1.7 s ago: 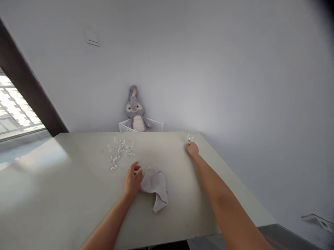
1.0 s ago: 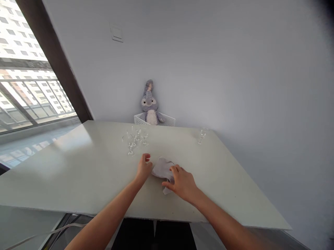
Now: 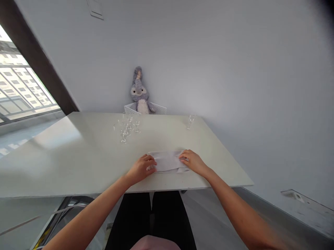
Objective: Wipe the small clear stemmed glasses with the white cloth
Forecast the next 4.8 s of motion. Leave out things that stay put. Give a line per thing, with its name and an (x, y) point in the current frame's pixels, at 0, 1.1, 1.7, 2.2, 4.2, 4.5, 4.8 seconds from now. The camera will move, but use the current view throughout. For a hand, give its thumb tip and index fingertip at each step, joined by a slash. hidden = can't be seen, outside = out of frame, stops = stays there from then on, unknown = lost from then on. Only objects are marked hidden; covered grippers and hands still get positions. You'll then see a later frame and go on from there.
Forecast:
white cloth: (167, 161) (168, 151) (164, 156) (161, 159) (169, 140) (156, 149) (155, 150)
small clear stemmed glass: (137, 126) (137, 126) (137, 126) (137, 126) (153, 132) (150, 134) (151, 135)
left hand: (154, 169)/(157, 167) (153, 144)/(154, 145) (148, 156)/(149, 154) (150, 169)/(152, 164) (151, 131)/(150, 129) (156, 137)/(153, 131) (157, 137)/(156, 133)
right hand: (182, 160)/(179, 160) (188, 145)/(186, 145) (182, 162)/(179, 160) (179, 172)/(177, 167) (167, 129)/(162, 131) (159, 137)/(157, 139) (160, 138)/(155, 139)

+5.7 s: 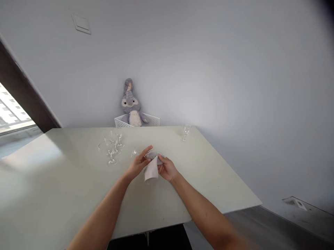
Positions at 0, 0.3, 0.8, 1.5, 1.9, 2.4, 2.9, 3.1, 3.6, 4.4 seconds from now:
white cloth: (152, 167) (150, 164) (150, 165) (153, 164) (152, 162) (152, 161) (155, 161) (155, 163) (179, 152) (162, 148)
small clear stemmed glass: (145, 156) (145, 158) (144, 159) (145, 155) (148, 152) (146, 155) (153, 152) (153, 155) (155, 160) (153, 154)
left hand: (150, 158)/(152, 148) (146, 154)/(151, 152) (145, 153)/(150, 152) (149, 156)/(151, 151) (149, 156)/(151, 148) (147, 155)/(151, 152) (147, 158)/(150, 150) (147, 159)/(153, 152) (152, 165)/(156, 161) (152, 160)/(150, 153)
right hand: (158, 156)/(152, 161) (146, 169)/(148, 169) (147, 169)/(149, 169) (152, 161)/(150, 162) (155, 158)/(152, 160) (148, 165)/(147, 167) (154, 157)/(153, 157) (158, 156)/(155, 159) (184, 158)/(175, 157) (162, 147)/(157, 151)

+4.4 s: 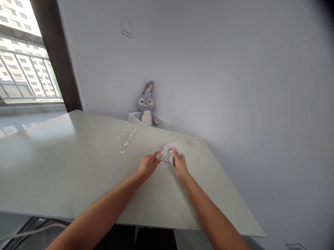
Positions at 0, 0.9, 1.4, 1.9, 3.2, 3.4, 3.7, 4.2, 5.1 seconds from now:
white cloth: (173, 151) (157, 174) (155, 174) (155, 174) (175, 157) (181, 159) (169, 162) (163, 161) (160, 162)
small clear stemmed glass: (165, 154) (173, 151) (197, 150) stops
small clear stemmed glass: (123, 146) (123, 146) (123, 146) (123, 146) (136, 140) (155, 142) (156, 151) (156, 153) (154, 155)
left hand: (161, 159)/(160, 153) (162, 161)/(164, 151) (160, 160)/(160, 151) (154, 152)/(155, 149) (131, 139)/(134, 140) (150, 141)/(150, 140) (157, 150)/(155, 147) (161, 153)/(163, 151) (158, 151)/(162, 152)
right hand: (174, 150)/(167, 152) (165, 156)/(165, 154) (195, 153)/(196, 153) (198, 155)/(200, 155) (186, 150)/(178, 150) (192, 151)/(187, 150) (177, 152)/(172, 152) (166, 156)/(162, 158) (157, 164)/(158, 167)

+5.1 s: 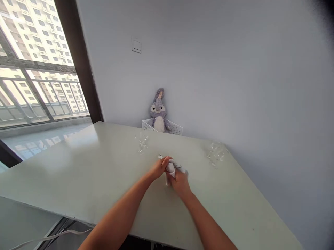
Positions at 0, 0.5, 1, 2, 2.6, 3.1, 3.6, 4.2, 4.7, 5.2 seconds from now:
white cloth: (173, 170) (174, 169) (183, 172) (181, 159) (172, 170) (172, 177) (178, 179) (172, 176) (171, 172) (184, 165)
small clear stemmed glass: (166, 162) (168, 162) (178, 167) (179, 163) (164, 146) (195, 162) (224, 162) (224, 165) stops
small clear stemmed glass: (140, 145) (140, 145) (140, 145) (140, 145) (140, 145) (140, 145) (140, 145) (140, 145) (141, 143) (163, 150)
left hand: (170, 159)/(174, 160) (168, 158)/(171, 159) (173, 170)/(174, 161) (175, 168)/(173, 161) (162, 156)/(161, 146) (177, 170)/(181, 159) (180, 175)/(183, 172) (143, 151)/(141, 150) (135, 144)/(141, 144) (163, 152)/(161, 148)
right hand: (169, 172)/(170, 175) (170, 171)/(171, 174) (184, 173)/(182, 174) (191, 158)/(182, 160) (180, 164)/(180, 162) (183, 163)/(183, 164) (219, 166)/(219, 168) (224, 171)/(226, 174) (164, 184)/(166, 178) (194, 161)/(192, 159)

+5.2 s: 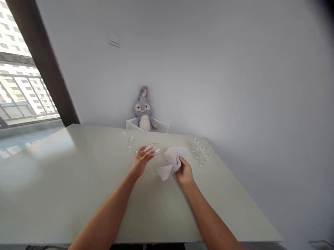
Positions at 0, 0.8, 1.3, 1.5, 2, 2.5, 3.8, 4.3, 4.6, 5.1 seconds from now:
white cloth: (171, 162) (164, 173) (165, 172) (163, 168) (166, 169) (173, 153) (166, 162) (141, 193) (145, 190) (145, 190)
small clear stemmed glass: (150, 150) (158, 158) (156, 160) (155, 161) (163, 163) (159, 151) (155, 157) (132, 147) (167, 164) (211, 165)
left hand: (149, 152)/(147, 148) (163, 165)/(165, 155) (164, 166)/(165, 154) (157, 158)/(158, 151) (160, 166)/(161, 160) (151, 159)/(151, 156) (159, 156)/(154, 152) (138, 148)/(126, 142) (170, 172)/(166, 155) (147, 154)/(151, 153)
right hand: (179, 157)/(178, 155) (170, 162)/(163, 168) (172, 160)/(163, 165) (158, 173)/(157, 171) (168, 171)/(165, 172) (165, 167)/(165, 157) (164, 168)/(162, 164) (153, 184)/(153, 175) (171, 171)/(172, 172) (209, 171)/(208, 175)

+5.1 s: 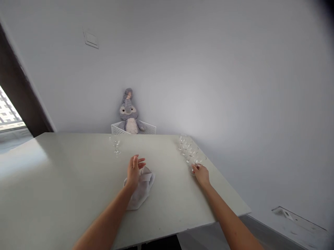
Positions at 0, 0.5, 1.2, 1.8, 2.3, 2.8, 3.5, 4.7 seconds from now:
white cloth: (141, 190) (141, 190) (151, 169) (156, 158) (147, 168) (144, 173) (148, 175) (163, 155)
small clear stemmed glass: (116, 146) (116, 146) (116, 142) (134, 152) (142, 161) (141, 166) (143, 162) (144, 157)
left hand: (136, 158)/(139, 156) (114, 161)/(115, 159) (106, 144)/(114, 143) (139, 155)/(135, 147) (147, 164)/(146, 156) (142, 160)/(147, 159) (148, 166)/(147, 157) (138, 165)/(138, 159)
right hand: (194, 166)/(193, 170) (191, 176)/(191, 178) unknown

